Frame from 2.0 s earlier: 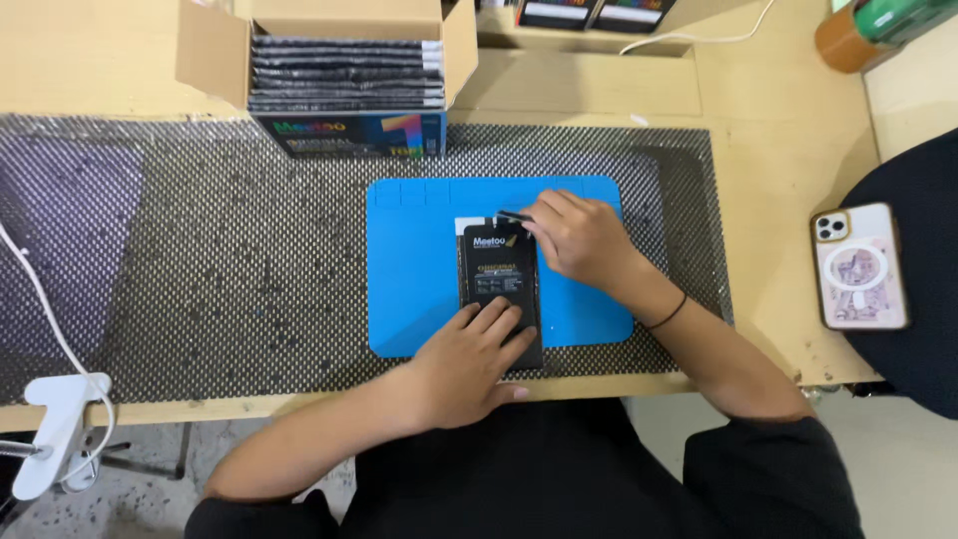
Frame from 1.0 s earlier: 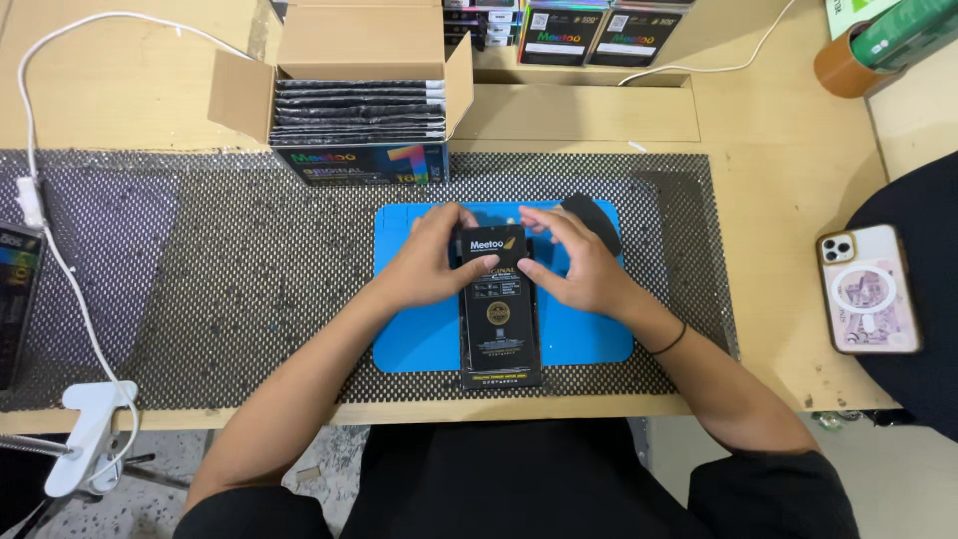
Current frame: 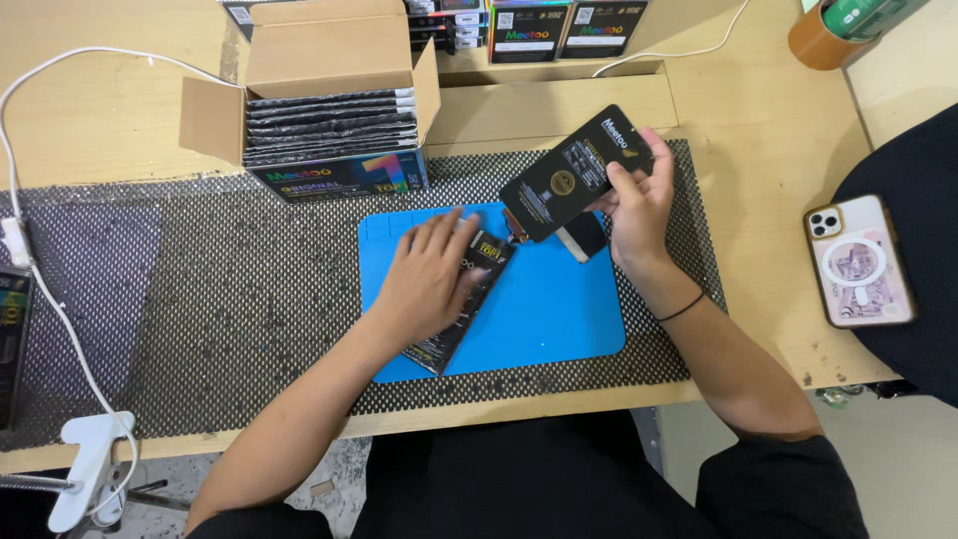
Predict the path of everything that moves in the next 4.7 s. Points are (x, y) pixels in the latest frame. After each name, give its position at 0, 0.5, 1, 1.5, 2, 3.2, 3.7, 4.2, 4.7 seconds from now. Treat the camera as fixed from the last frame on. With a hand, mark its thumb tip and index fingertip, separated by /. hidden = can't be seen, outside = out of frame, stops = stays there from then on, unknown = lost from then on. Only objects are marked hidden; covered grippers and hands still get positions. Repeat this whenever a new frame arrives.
black Meetoo phone screen panel: (576, 172) (647, 126) (592, 173) (503, 217) hidden hidden hidden hidden hidden
black Meetoo packaging sleeve: (457, 299) (448, 289) (448, 268) (451, 266) (470, 257) (327, 149) hidden hidden hidden
Meetoo cardboard box of sleeved screens: (334, 139) (334, 139) (334, 139) (334, 139) (334, 139) (334, 139) (334, 141) (478, 223) (492, 233)
left hand: (484, 271)/(476, 219) (483, 305)/(471, 206) (493, 283)/(471, 209) (489, 269)/(468, 208) (445, 259)/(455, 223) (369, 166)/(337, 127) (359, 177)/(348, 144) (494, 269)/(498, 239) (235, 181)/(266, 166)
right hand: (616, 165)/(646, 130) (694, 152)/(754, 130) (638, 193)/(703, 162) (506, 265)/(537, 202) (531, 252)/(534, 222) (517, 246)/(490, 253) (519, 244)/(493, 250) (568, 184)/(556, 159) (609, 181)/(570, 169)

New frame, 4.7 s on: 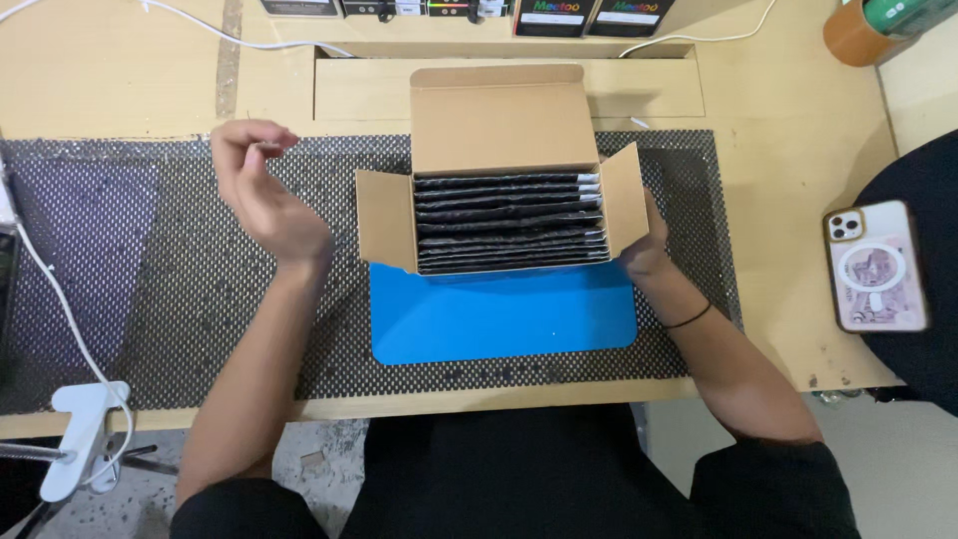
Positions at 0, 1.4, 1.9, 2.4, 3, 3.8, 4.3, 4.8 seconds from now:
Meetoo cardboard box of sleeved screens: (509, 220) (512, 225) (510, 223) (508, 223) (509, 223) (512, 220) (586, 136) (776, 96)
left hand: (247, 153)/(280, 138) (472, 274)/(462, 244) (471, 273)/(460, 248) (504, 271)/(490, 272) (505, 298)/(488, 264) (444, 288)/(464, 181) (536, 207)/(542, 99) (730, 151)/(759, 48)
right hand: (637, 172)/(594, 158) (568, 265)/(577, 251) (565, 264)/(577, 260) (566, 265)/(572, 262) (548, 273)/(569, 258) (555, 272)/(561, 262) (552, 304)/(553, 291) (583, 299)/(576, 283)

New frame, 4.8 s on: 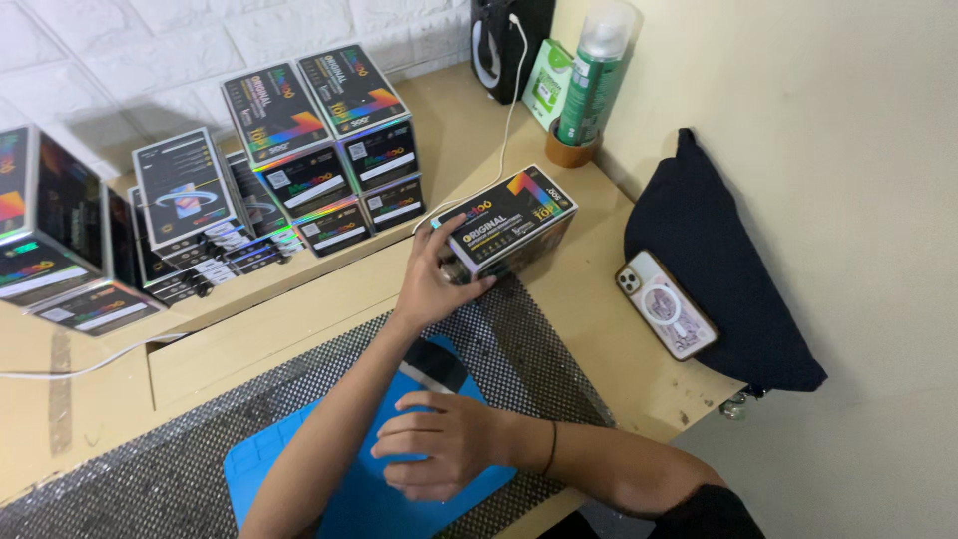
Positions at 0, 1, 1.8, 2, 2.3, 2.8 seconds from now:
black scraper with pale edge: (433, 364) (410, 347) (417, 370) stops
Meetoo cardboard box of sleeved screens: (506, 229) (543, 204) stops
left hand: (489, 284)/(462, 215) (394, 378)/(405, 358) (203, 368)/(192, 358) (151, 326)/(144, 325) (265, 246)/(192, 191) (304, 196)/(250, 152)
right hand: (395, 486)/(385, 472) (383, 429)/(380, 423) (365, 467)/(363, 459) (376, 481)/(376, 457) (372, 434)/(379, 446) (370, 473)/(367, 457)

